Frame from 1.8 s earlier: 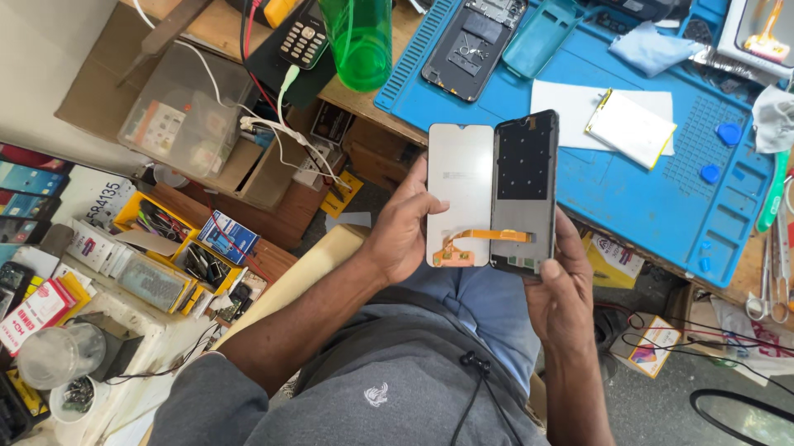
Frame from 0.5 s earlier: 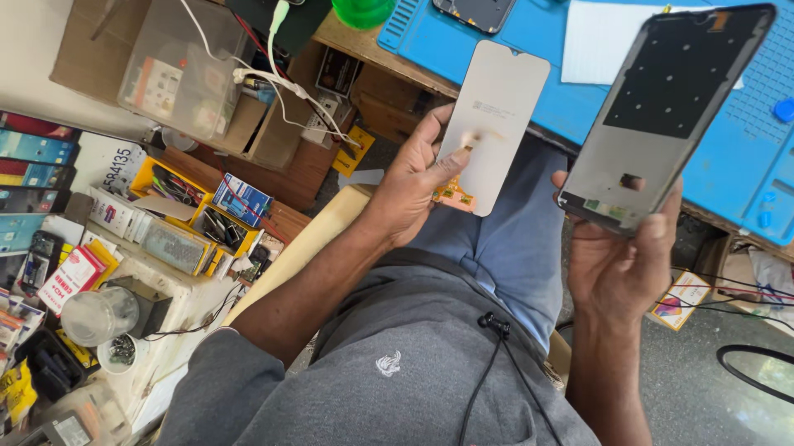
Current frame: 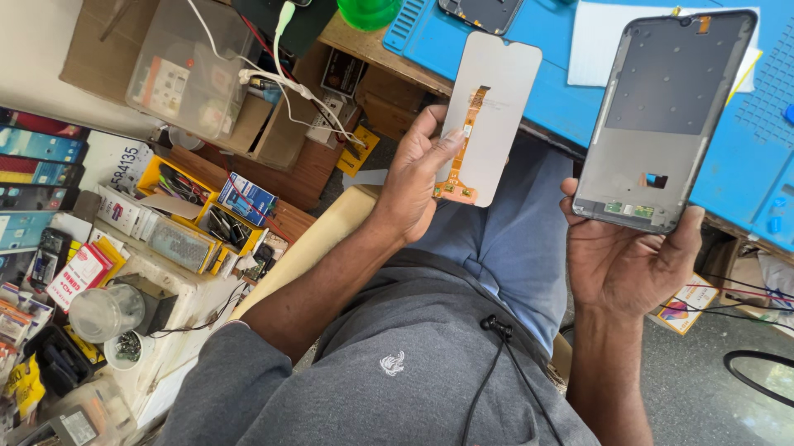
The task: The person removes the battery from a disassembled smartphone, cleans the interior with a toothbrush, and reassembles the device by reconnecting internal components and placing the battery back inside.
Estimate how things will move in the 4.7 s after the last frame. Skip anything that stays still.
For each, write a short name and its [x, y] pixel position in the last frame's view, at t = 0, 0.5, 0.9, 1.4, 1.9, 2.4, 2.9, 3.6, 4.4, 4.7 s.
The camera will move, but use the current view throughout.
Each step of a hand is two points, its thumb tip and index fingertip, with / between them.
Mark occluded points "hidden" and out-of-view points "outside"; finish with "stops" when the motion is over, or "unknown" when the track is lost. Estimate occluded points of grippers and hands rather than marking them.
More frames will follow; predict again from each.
phone display panel with orange flex cable: [488, 119] [487, 109] [511, 106] [548, 48] outside outside outside outside stops
black and grey phone mid-frame: [664, 120] [661, 128] [674, 118] [719, 119] [716, 169] [732, 157] [747, 154] outside [634, 139] [590, 108]
left hand: [460, 133]/[468, 118] [463, 168]/[468, 97] [475, 127]/[486, 111] [504, 112]/[514, 55] outside outside outside outside outside outside
right hand: [697, 217]/[653, 178] [708, 209]/[661, 172] [720, 210]/[677, 192] [750, 219]/[720, 172] [770, 245]/[743, 172] [774, 242]/[767, 168] [772, 240]/[760, 181] outside [714, 205]/[643, 160] [709, 142]/[786, 67]

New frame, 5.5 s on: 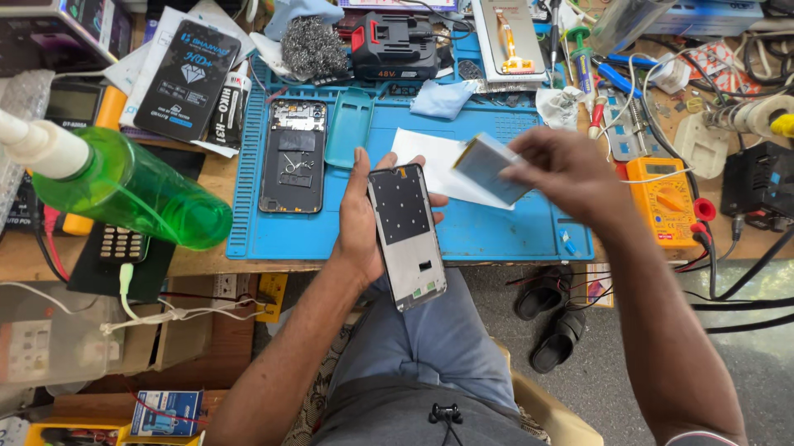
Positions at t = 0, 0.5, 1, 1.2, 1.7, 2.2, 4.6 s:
black and grey phone mid-frame: [407, 237] [408, 227] [417, 220] [415, 211] [414, 219] [418, 217] [358, 205]
white phone battery with yellow edges: [494, 168] [483, 168] [458, 172] stops
long metal tweezers: [624, 220] [624, 220] [624, 220] [668, 201] [590, 217] [620, 203] [538, 246]
left hand: [354, 150]/[399, 151] [332, 156]/[407, 151] [342, 151]/[413, 138] [341, 154]/[406, 141] [342, 161]/[398, 146] [338, 158]/[404, 146] [299, 177]/[334, 151]
right hand: [508, 169]/[511, 152] [484, 198]/[495, 195] [650, 177]/[648, 168] [623, 209]/[628, 200] [605, 241]/[612, 225] [611, 240]/[626, 212] [459, 227]/[464, 206]

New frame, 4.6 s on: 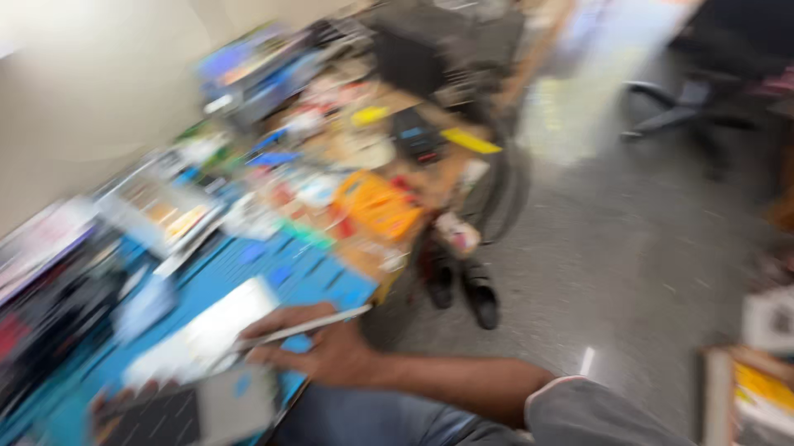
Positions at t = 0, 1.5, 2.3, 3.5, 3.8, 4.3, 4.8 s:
black and grey phone mid-frame: [186, 411] [174, 387] [212, 388] [214, 381] [210, 383] [159, 396] [160, 396]
long metal tweezers: [298, 330] [214, 400] [216, 367] [259, 355] [273, 354] [263, 363] [260, 366]
left hand: outside/[105, 404] [88, 432]/[115, 363] [110, 405]/[141, 354] [112, 397]/[156, 345] [108, 403]/[142, 346] [38, 435]/[78, 367] [44, 436]/[83, 368]
right hand: [257, 356]/[246, 336] [157, 425]/[142, 417] [167, 411]/[151, 409] [215, 403]/[202, 401] [230, 401]/[219, 400] [223, 406]/[209, 403] [221, 411]/[207, 406]

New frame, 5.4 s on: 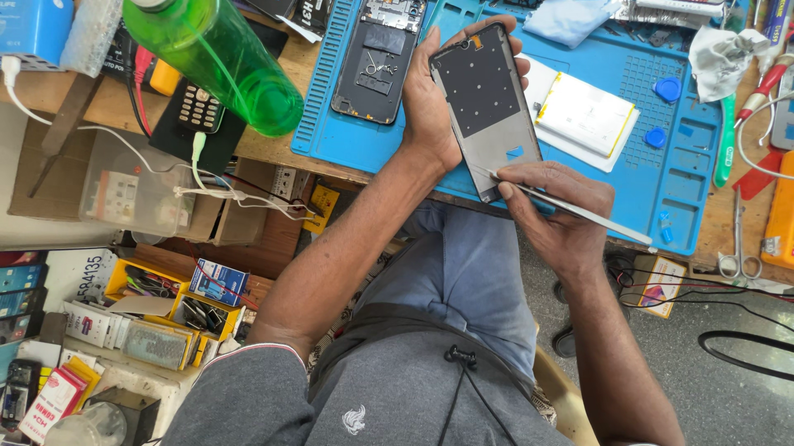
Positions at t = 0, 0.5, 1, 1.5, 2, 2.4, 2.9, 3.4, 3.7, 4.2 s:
long metal tweezers: [566, 207] [567, 212] [571, 221] [520, 248] [507, 244] [505, 243] [497, 227] [493, 214] [493, 212] [493, 192]
left hand: [432, 32]/[506, 24] [428, 33]/[502, 25] [429, 30]/[502, 23] [429, 28]/[500, 21] [428, 27]/[500, 21] [431, 26]/[503, 21] [443, 27]/[518, 28] [452, 24]/[528, 29] [454, 23]/[530, 28] [457, 15]/[535, 26]
right hand: [501, 184]/[503, 171] [503, 186]/[503, 173] [506, 194]/[507, 180] [489, 213]/[490, 197] [481, 209]/[477, 204] [476, 205]/[474, 200] [472, 192]/[469, 184] [470, 182]/[467, 171] [467, 177]/[464, 161] [465, 159]/[465, 134]

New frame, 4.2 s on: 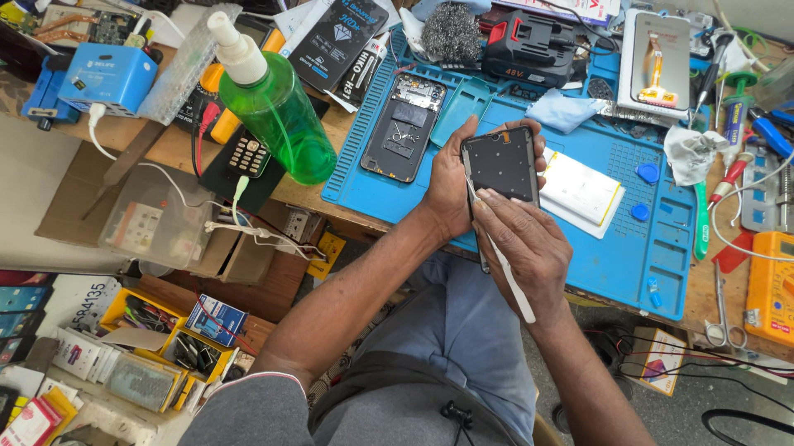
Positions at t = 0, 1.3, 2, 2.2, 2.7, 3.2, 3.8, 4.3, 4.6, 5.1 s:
black and grey phone mid-frame: [502, 196] [508, 208] [504, 199] [498, 197] [480, 193] [479, 194] [479, 195] [486, 205] [485, 228] [467, 237]
long metal tweezers: [500, 254] [523, 247] [533, 308] [527, 289] [592, 297] [583, 295] [580, 290] [594, 274] [532, 256] [464, 272]
teal phone case: [462, 109] [462, 109] [462, 109] [462, 109] [462, 109] [462, 109] [462, 109] [481, 127] [466, 127] [466, 127]
left hand: [472, 115]/[533, 128] [482, 121]/[543, 139] [474, 118]/[533, 134] [468, 122]/[527, 136] [417, 130]/[477, 127] [413, 135]/[473, 131] [411, 136]/[472, 132] [408, 159]/[461, 144] [420, 201]/[442, 168] [430, 230]/[433, 202]
right hand: [476, 225]/[477, 205] [489, 215]/[494, 187] [498, 278]/[495, 259] [499, 273]/[498, 252] [561, 264]/[566, 246] [552, 261]/[558, 244] [549, 257]/[554, 241] [552, 238]/[558, 221] [498, 226]/[504, 206] [433, 244]/[436, 224]

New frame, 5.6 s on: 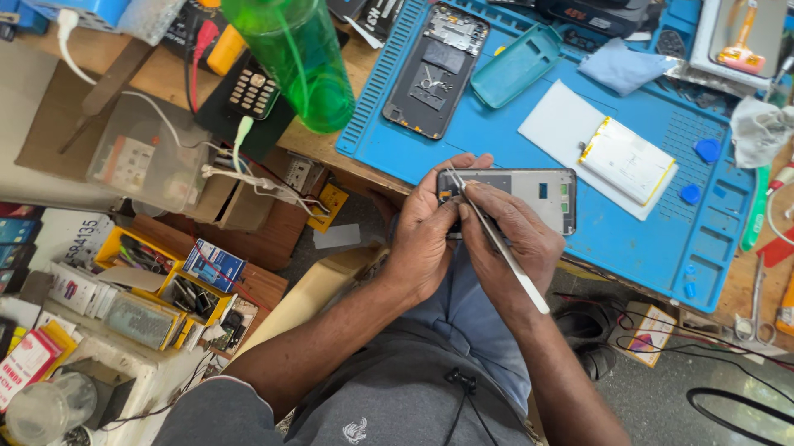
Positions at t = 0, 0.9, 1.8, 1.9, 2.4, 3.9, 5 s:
long metal tweezers: [499, 240] [502, 242] [590, 242] [603, 234] [606, 192] [678, 219] [598, 245]
left hand: [465, 193]/[471, 160] [466, 194]/[471, 161] [465, 198]/[469, 159] [465, 198]/[470, 158] [465, 196]/[472, 159] [477, 255]/[470, 170] [478, 251]/[473, 172]
right hand: [462, 209]/[471, 185] [467, 209]/[475, 188] [538, 195]/[544, 175] [545, 194]/[548, 175] [530, 172]/[534, 156] [615, 197]/[618, 188] [574, 217]/[578, 195]

